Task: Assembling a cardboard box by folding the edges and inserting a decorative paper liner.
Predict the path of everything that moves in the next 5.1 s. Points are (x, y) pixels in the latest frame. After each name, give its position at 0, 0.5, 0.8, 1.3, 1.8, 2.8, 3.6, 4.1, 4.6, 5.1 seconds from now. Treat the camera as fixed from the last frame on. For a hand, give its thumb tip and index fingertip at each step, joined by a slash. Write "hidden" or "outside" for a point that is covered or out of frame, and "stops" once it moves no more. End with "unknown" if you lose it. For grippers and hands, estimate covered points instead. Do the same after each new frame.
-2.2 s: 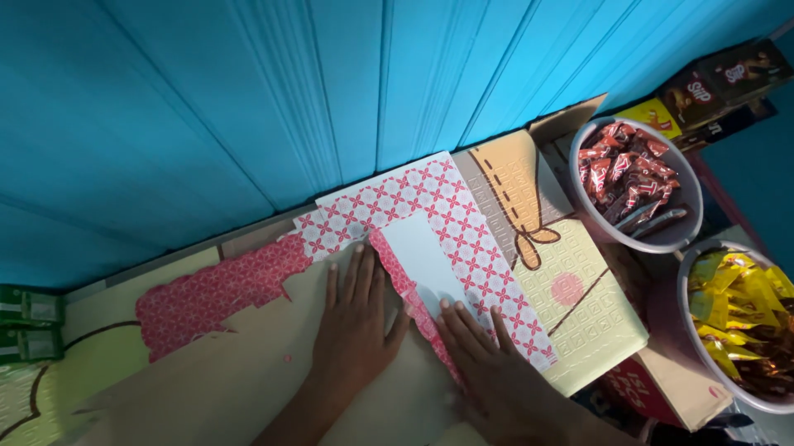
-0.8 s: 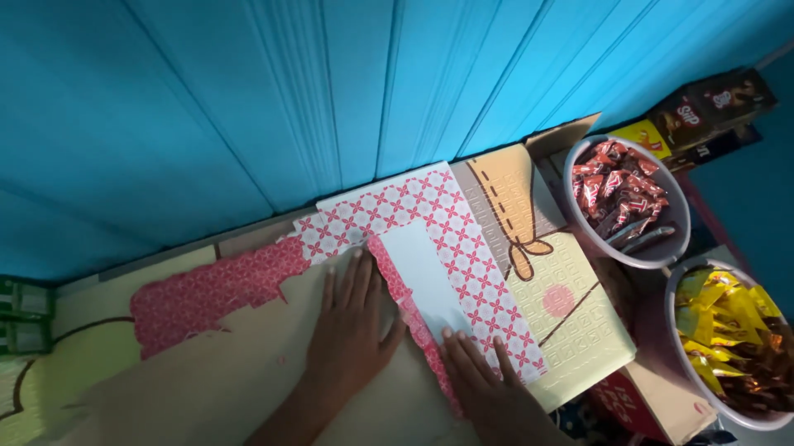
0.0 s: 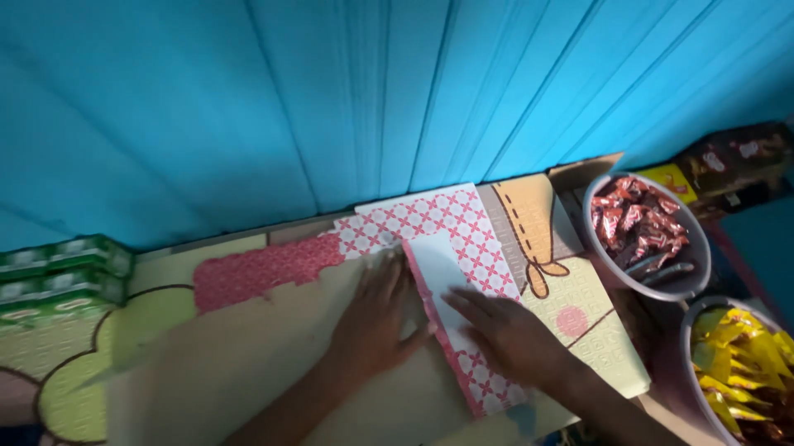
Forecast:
flat cardboard box blank with pink printed side: (288, 374) outside outside (303, 439) outside outside outside outside outside outside
left hand: (433, 328)/(410, 266) outside/(388, 429) outside outside outside outside outside outside outside outside
right hand: (475, 339)/(448, 301) (438, 361)/(413, 350) (435, 405)/(422, 393) (493, 391)/(479, 386) (476, 371)/(470, 366) (310, 393)/(310, 387) outside outside outside outside

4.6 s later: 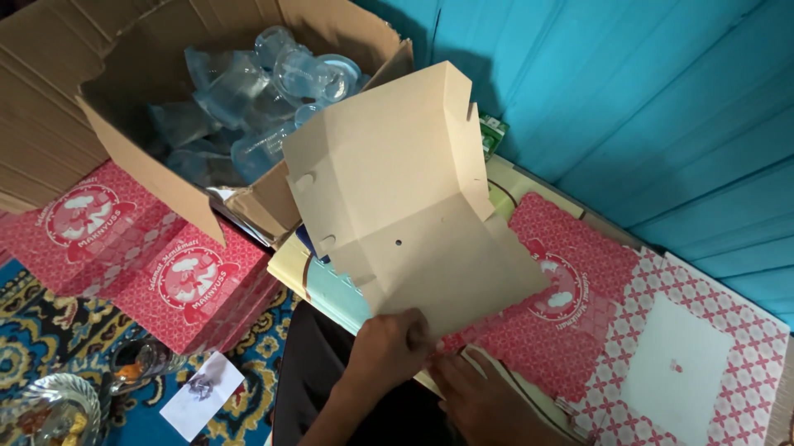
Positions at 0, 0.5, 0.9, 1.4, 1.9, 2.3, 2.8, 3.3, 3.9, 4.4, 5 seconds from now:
left hand: (421, 346)/(418, 337) (426, 346)/(418, 337) (428, 344)/(417, 336) (429, 348)/(417, 336) (468, 332)/(456, 329) (459, 331)/(452, 333) (460, 333)/(454, 332) stops
right hand: (441, 409)/(433, 370) (454, 403)/(443, 369) (462, 390)/(452, 361) (472, 377)/(460, 350) (485, 361)/(471, 334) (484, 371)/(471, 334) (488, 366)/(471, 338) (494, 355)/(486, 334) (511, 344)/(503, 320) (523, 327)/(516, 310) (533, 315)/(528, 301)

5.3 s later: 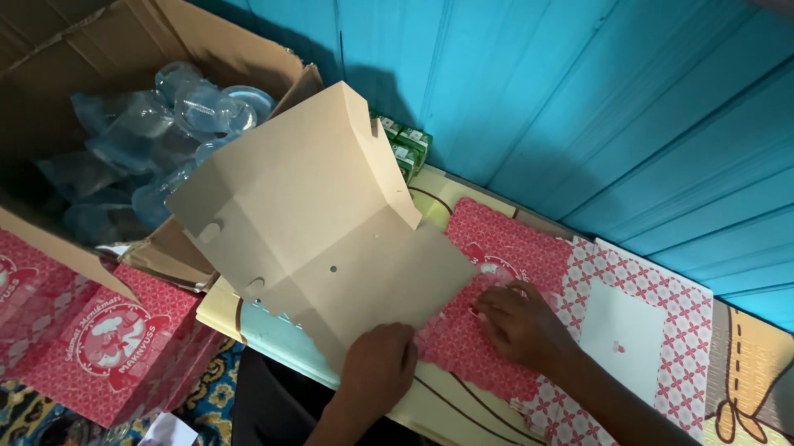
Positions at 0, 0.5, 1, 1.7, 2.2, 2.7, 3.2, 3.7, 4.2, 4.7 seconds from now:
flat cardboard box blank with pink printed side: (333, 247) (332, 246) (335, 242) (337, 243) (338, 247) (336, 249) (386, 255) (494, 294) (501, 290) (516, 291)
left hand: (411, 349)/(409, 344) (410, 349)/(407, 347) (410, 348)/(407, 344) (409, 345)/(402, 342) (410, 347)/(404, 342) (407, 346)/(402, 350) (444, 380)/(442, 377) (563, 388)/(575, 348) (588, 386)/(593, 327) (583, 384)/(590, 328)
right hand: (482, 319)/(474, 306) (467, 334)/(460, 321) (463, 348)/(457, 334) (445, 362)/(442, 353) (438, 375)/(433, 363) (441, 361)/(426, 332) (522, 336)/(512, 324) (647, 372)/(643, 347) (614, 395)/(621, 329) (657, 351)/(650, 320)

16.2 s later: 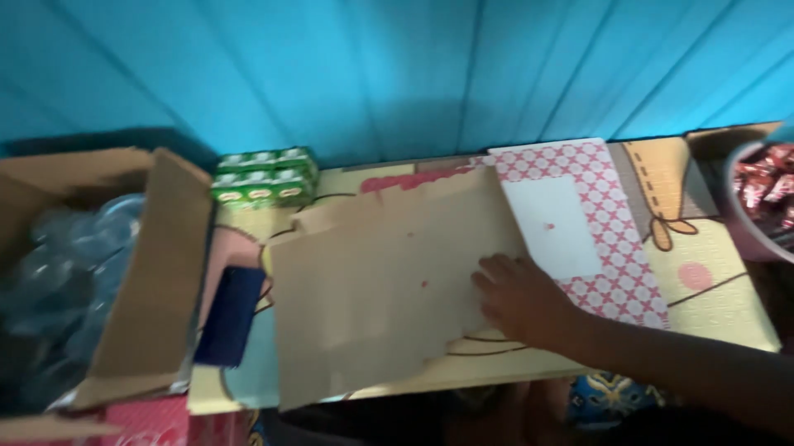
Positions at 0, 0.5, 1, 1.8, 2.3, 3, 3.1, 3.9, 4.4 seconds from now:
flat cardboard box blank with pink printed side: (403, 279) (418, 264) (467, 226) (498, 177) stops
right hand: (483, 312)/(477, 285) (552, 251)/(539, 229) (602, 228)/(587, 208) (648, 224)/(636, 208) (658, 228)/(638, 208) (643, 236)/(636, 207) (644, 234)/(636, 208) (644, 196)/(652, 191) (639, 200)/(640, 195)

